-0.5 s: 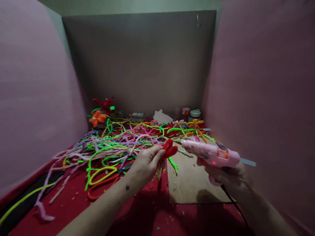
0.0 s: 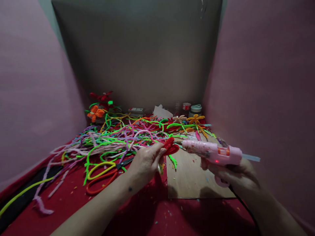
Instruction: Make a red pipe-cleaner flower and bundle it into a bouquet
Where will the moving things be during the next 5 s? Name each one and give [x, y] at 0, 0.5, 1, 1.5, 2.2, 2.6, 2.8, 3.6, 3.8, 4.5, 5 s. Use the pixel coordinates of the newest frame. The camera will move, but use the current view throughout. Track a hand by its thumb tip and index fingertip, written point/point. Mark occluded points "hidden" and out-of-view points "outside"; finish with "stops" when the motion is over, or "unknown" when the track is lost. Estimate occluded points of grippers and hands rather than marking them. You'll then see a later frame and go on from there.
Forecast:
pink hot glue gun: [218, 154] [219, 156] [220, 158] [222, 158] [225, 159] [225, 160] [224, 160] [226, 160] [225, 160] [225, 161] [226, 162]
small roll of clear tape: [160, 168] [161, 170] [162, 171] [162, 171] [162, 171] [162, 172] [163, 172] [162, 173] stops
left hand: [164, 150]/[165, 156] [166, 151]/[166, 159] [166, 152]/[167, 156] [166, 153]/[164, 161] [167, 152]/[166, 161] [168, 152]/[166, 164] [167, 152]/[166, 162] [168, 153]/[165, 165] stops

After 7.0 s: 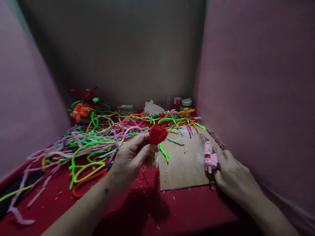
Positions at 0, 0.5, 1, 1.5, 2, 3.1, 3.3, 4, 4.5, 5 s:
red pipe-cleaner flower: [157, 136] [158, 136] [169, 147] [168, 146] [168, 149] [177, 148] [176, 148] [163, 131] [161, 129] [165, 131]
pink hot glue gun: [210, 157] [212, 159] [222, 165] stops
small roll of clear tape: [155, 159] [152, 164] [162, 176] [161, 176] [163, 178] [171, 169] [171, 169] hidden hidden hidden
left hand: [154, 145]/[157, 148] [157, 146]/[157, 150] [168, 157]/[170, 156] [163, 149]/[164, 143] [165, 146]/[165, 148] [176, 145]/[172, 158] [174, 146]/[171, 159] [159, 137]/[161, 138] [160, 137]/[160, 132] [162, 136]/[162, 132]
right hand: [220, 164]/[214, 145] [219, 165]/[217, 151] [173, 152]/[178, 141] [170, 155]/[173, 143] [172, 156]/[174, 143] [181, 156]/[183, 145] [181, 158]/[183, 148] [172, 143]/[165, 132] [171, 141]/[164, 132] [174, 145]/[173, 129]

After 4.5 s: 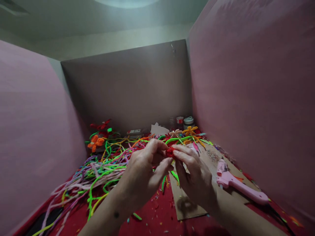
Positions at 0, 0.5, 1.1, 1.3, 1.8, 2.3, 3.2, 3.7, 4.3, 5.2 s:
red pipe-cleaner flower: [170, 152] [173, 154] [174, 157] [174, 157] [175, 157] [176, 158] [178, 153] [177, 156] [176, 157] [164, 154]
small roll of clear tape: hidden hidden [182, 169] hidden hidden hidden [178, 170] [177, 170] [175, 176] [168, 174]
left hand: [170, 159]/[169, 155] [171, 159]/[171, 155] [171, 160]/[172, 161] [171, 161]/[173, 162] [172, 162]/[174, 164] [171, 166]/[177, 160] [170, 159]/[173, 154] [171, 157]/[174, 161] [172, 158]/[173, 160] [164, 148]/[161, 150]
right hand: [179, 162]/[172, 155] [183, 165]/[178, 152] [183, 169]/[178, 153] [183, 170]/[179, 153] [183, 170]/[179, 154] [186, 170]/[181, 152] [183, 160]/[185, 148] [185, 162]/[181, 157] [182, 160]/[179, 156] [168, 151]/[166, 149]

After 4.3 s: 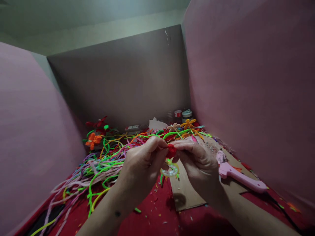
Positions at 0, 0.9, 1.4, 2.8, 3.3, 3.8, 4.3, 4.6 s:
red pipe-cleaner flower: [171, 151] [160, 149] [161, 150] [159, 146] [162, 145] [166, 148] stops
small roll of clear tape: [170, 170] [164, 168] [164, 172] [162, 169] hidden hidden hidden hidden
left hand: [167, 153]/[168, 154] [160, 142]/[157, 145] [164, 144]/[158, 146] [160, 150]/[157, 152] [160, 158]/[159, 153] [161, 162]/[164, 159] [162, 159]/[164, 153] [163, 158]/[158, 139]
right hand: [178, 153]/[174, 150] [164, 145]/[162, 143] [164, 146]/[164, 143] [164, 154]/[163, 145] [170, 152]/[174, 132] [175, 158]/[184, 138] [175, 159]/[183, 141] [176, 158]/[183, 140]

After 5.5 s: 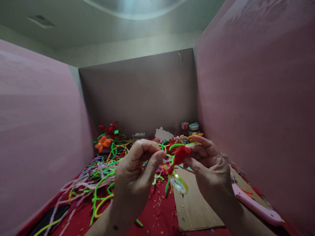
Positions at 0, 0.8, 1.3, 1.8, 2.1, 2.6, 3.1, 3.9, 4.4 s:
red pipe-cleaner flower: [181, 155] [178, 155] [181, 157] [180, 159] [180, 160] stops
small roll of clear tape: [179, 184] [176, 184] [184, 180] [183, 180] [181, 182] [182, 182] hidden hidden hidden
left hand: [161, 154]/[161, 158] [165, 151]/[165, 154] [175, 156]/[176, 154] [175, 159]/[178, 159] [175, 160]/[177, 161] [176, 162]/[178, 164] [175, 167]/[179, 168] [175, 170]/[180, 171] [175, 170]/[180, 171]
right hand: [187, 160]/[195, 139] [185, 156]/[187, 143] [186, 163]/[189, 155] [185, 165]/[186, 162] [184, 165]/[185, 162] [183, 166]/[184, 163] [186, 169]/[184, 168] [189, 171]/[186, 173] [188, 171]/[186, 172]

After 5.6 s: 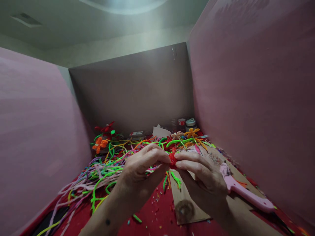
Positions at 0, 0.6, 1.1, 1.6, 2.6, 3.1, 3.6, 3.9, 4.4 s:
red pipe-cleaner flower: [173, 159] [170, 158] [168, 156] [158, 158] [159, 167] [163, 161] [162, 158] [162, 159] [166, 160]
small roll of clear tape: hidden [174, 181] [169, 191] [157, 187] [154, 197] [158, 187] [158, 187] [162, 191] [164, 195]
left hand: [168, 166]/[172, 168] [167, 157]/[169, 153] [164, 160]/[163, 156] [157, 170]/[159, 174] [156, 179]/[159, 182] [159, 181]/[158, 181] [155, 175]/[152, 174] [155, 175]/[150, 169] [157, 176]/[152, 170]
right hand: [181, 168]/[177, 169] [174, 161]/[177, 154] [173, 154]/[177, 148] [162, 160]/[160, 153] [161, 164]/[158, 162] [165, 157]/[164, 159] [156, 178]/[155, 175] [157, 179]/[156, 175] [157, 179]/[158, 175]

